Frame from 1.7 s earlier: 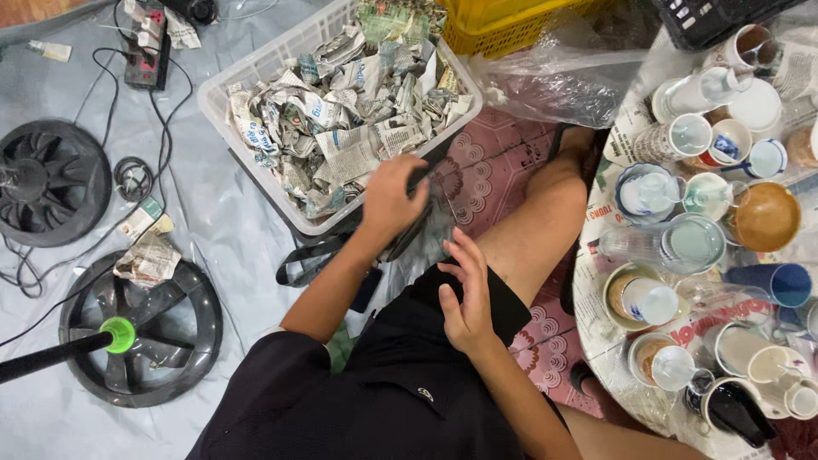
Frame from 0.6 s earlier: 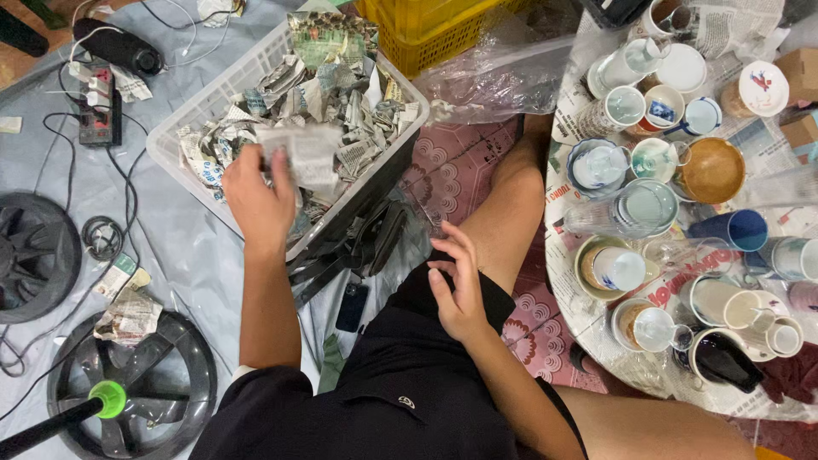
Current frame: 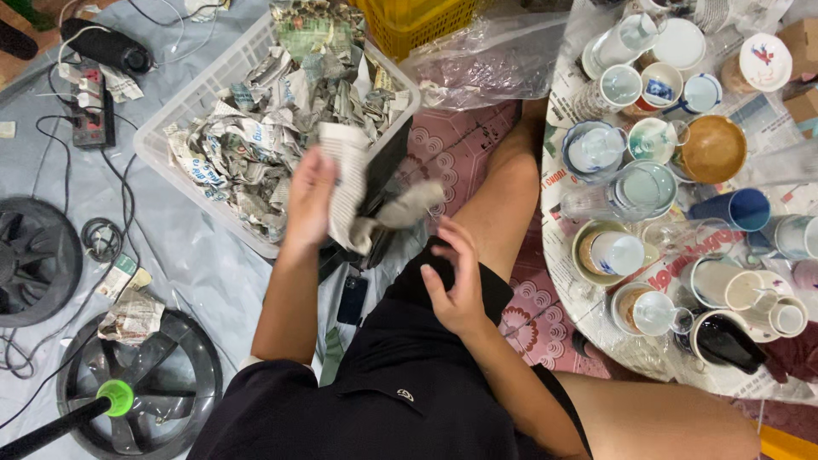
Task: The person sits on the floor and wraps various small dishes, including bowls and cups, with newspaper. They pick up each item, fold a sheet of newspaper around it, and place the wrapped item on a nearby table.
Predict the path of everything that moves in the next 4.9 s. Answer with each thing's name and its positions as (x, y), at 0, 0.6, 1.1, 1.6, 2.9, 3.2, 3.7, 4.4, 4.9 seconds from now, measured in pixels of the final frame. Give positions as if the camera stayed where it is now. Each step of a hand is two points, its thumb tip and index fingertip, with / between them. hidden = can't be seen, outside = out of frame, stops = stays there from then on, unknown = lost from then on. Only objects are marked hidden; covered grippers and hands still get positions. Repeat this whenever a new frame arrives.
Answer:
newspaper sheet with colour print: (358, 192) (455, 298) (510, 318) (532, 250) (521, 270) (519, 268) (508, 223) (523, 261) (527, 269)
small white cup with blue pattern: (619, 253) (619, 253) (619, 253) (619, 253) (623, 259) (634, 261) (524, 264) (502, 250) hidden
left hand: (332, 161)/(344, 156) (488, 215)/(479, 192) (555, 304)/(569, 258) (496, 229)/(504, 236) (538, 305)/(562, 273) (537, 306)/(561, 273) (508, 299)/(528, 296) (485, 223)/(491, 218) (520, 258)/(522, 247)
right hand: (424, 266)/(441, 231) (481, 289)/(476, 284) (529, 309)/(533, 298) (581, 315)/(574, 305) (633, 280)/(634, 273) (645, 286)/(651, 278) (547, 304)/(561, 293) (521, 287)/(528, 279) (516, 290)/(522, 278)

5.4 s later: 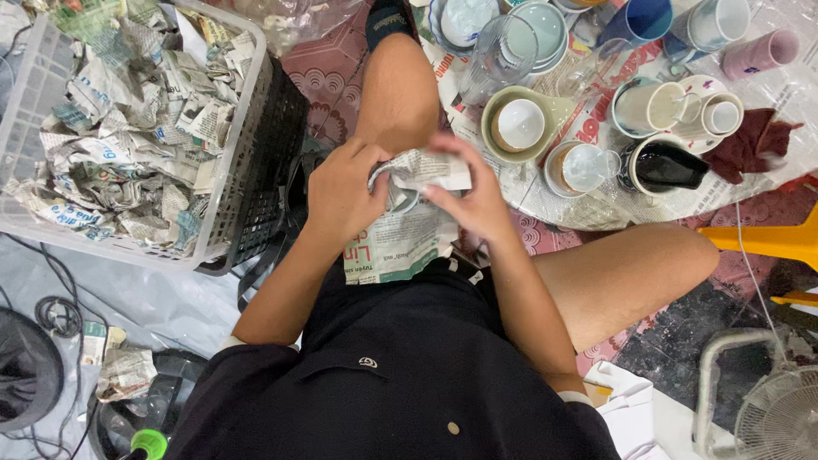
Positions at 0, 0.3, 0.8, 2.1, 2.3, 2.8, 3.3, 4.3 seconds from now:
newspaper sheet with colour print: (406, 215) (394, 220) (381, 228) (371, 208) (366, 200) (378, 186) (394, 165) (407, 166)
left hand: (386, 175)/(385, 160) (381, 178)/(391, 153) (396, 210)/(408, 175) (369, 176)/(383, 161) (360, 169)/(373, 151) (368, 224)/(347, 193) (381, 194)/(383, 181) (400, 200)/(403, 190)
right hand: (425, 192)/(434, 149) (421, 204)/(411, 189) (407, 217)/(400, 198) (378, 246)/(374, 198) (386, 230)/(374, 193) (390, 192)/(393, 191) (393, 192)/(398, 180) (388, 207)/(396, 167)

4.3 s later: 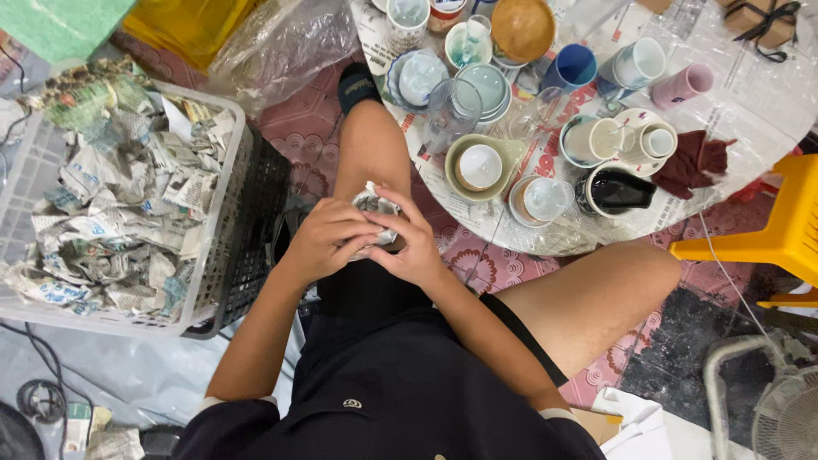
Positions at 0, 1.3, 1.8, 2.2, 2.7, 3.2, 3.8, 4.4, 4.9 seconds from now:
newspaper sheet with colour print: (377, 211) (372, 214) (372, 214) (367, 214) (481, 141) (486, 8) outside outside outside
left hand: (373, 242)/(375, 233) (381, 258)/(360, 235) (368, 255)/(366, 237) (366, 257)/(364, 244) (473, 112)/(493, 95) outside outside outside (453, 121)/(447, 43)
right hand: (363, 250)/(367, 213) (376, 231)/(372, 223) (372, 259)/(374, 234) (374, 261)/(376, 245) (487, 167)/(502, 153) (483, 1)/outside outside outside (447, 89)/(460, 26)

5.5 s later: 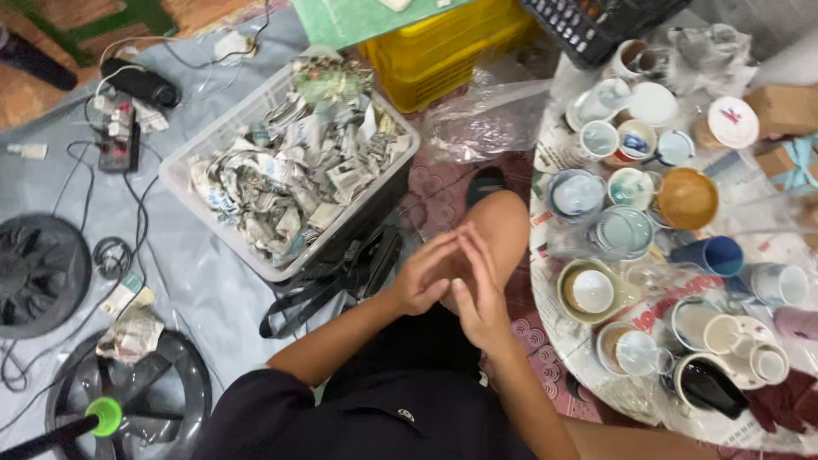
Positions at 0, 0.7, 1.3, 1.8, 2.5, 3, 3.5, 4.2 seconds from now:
newspaper sheet with black-and-white text and photo: (323, 215) (323, 215) (323, 215) (324, 210) (383, 216) (576, 340) (589, 349) (606, 333)
left hand: (449, 282)/(458, 239) (420, 254)/(424, 243) (371, 222)/(374, 219) (328, 220)/(311, 207) (369, 216)/(370, 187) (568, 324)/(583, 314) (585, 333)/(580, 332) (590, 330)/(597, 313)
right hand: (455, 279)/(463, 237) (415, 269)/(424, 242) (391, 290)/(400, 258) (393, 290)/(402, 258) (405, 286)/(429, 250) (559, 377)/(582, 329) (618, 359)/(604, 345) (546, 359)/(630, 359)

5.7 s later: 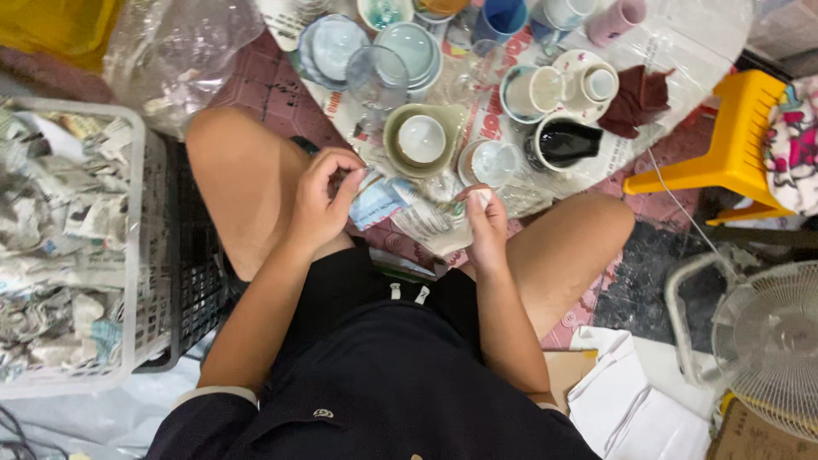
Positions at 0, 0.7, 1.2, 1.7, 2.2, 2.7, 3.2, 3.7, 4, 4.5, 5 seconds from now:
newspaper sheet with black-and-white text and photo: (409, 211) (412, 244) (413, 237) (388, 220) (388, 213) (397, 241) (314, 236) (326, 247) (326, 243) (316, 244) (309, 242)
small brown cup with white inside: (421, 138) (421, 138) (421, 138) (421, 138) (421, 138) (421, 138) (421, 138) (421, 138) (419, 141) (426, 144) (353, 212)
left hand: (360, 173)/(356, 171) (354, 188)/(344, 179) (412, 282)/(405, 255) (411, 249)/(410, 221) (400, 229)/(411, 212) (321, 223)/(337, 199) (195, 190)/(178, 157) (345, 266)/(350, 222) (342, 260)/(348, 220) (337, 263)/(351, 258) (332, 288)/(342, 283)
right hand: (473, 193)/(462, 197) (473, 187)/(467, 198) (450, 194)/(442, 193) (418, 265)/(410, 218) (410, 239)/(402, 217) (507, 231)/(489, 214) (393, 166)/(392, 162) (393, 164)/(393, 169) (391, 168)/(401, 177) (417, 167)/(411, 171) (347, 265)/(345, 255)

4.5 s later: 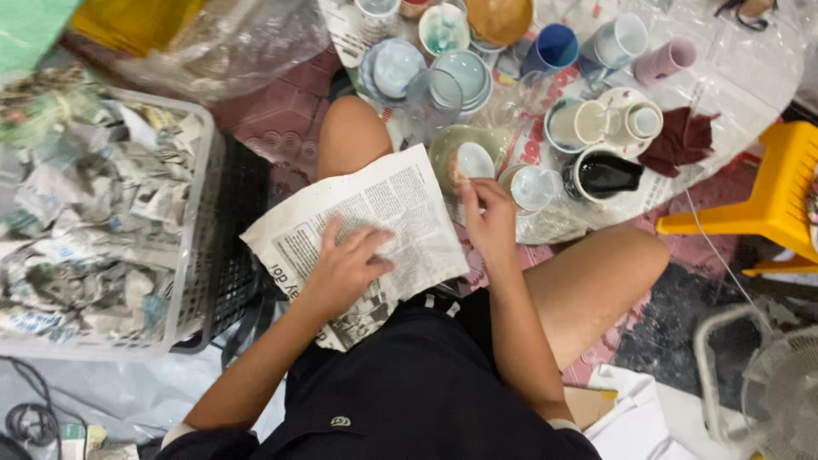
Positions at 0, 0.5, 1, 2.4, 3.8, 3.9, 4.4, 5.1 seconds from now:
newspaper sheet with black-and-white text and photo: (360, 243) (353, 240) (338, 256) (360, 265) (340, 273) (342, 269) (355, 250) (350, 218)
small brown cup with white inside: (472, 164) (390, 225) (352, 242) hidden hidden hidden hidden hidden
left hand: (377, 263)/(391, 261) (368, 287)/(378, 283) (254, 243)/(250, 224) (366, 276)/(360, 262) (332, 234)/(345, 209) (331, 241)/(334, 206) (342, 281)/(324, 238) (336, 223)/(325, 214)
right hand: (466, 183)/(460, 186) (393, 266)/(394, 256) (362, 276)/(356, 267) (377, 270)/(376, 260) (368, 302)/(343, 244) (375, 294)/(349, 240) (360, 257)/(357, 240) (359, 253)/(349, 241)

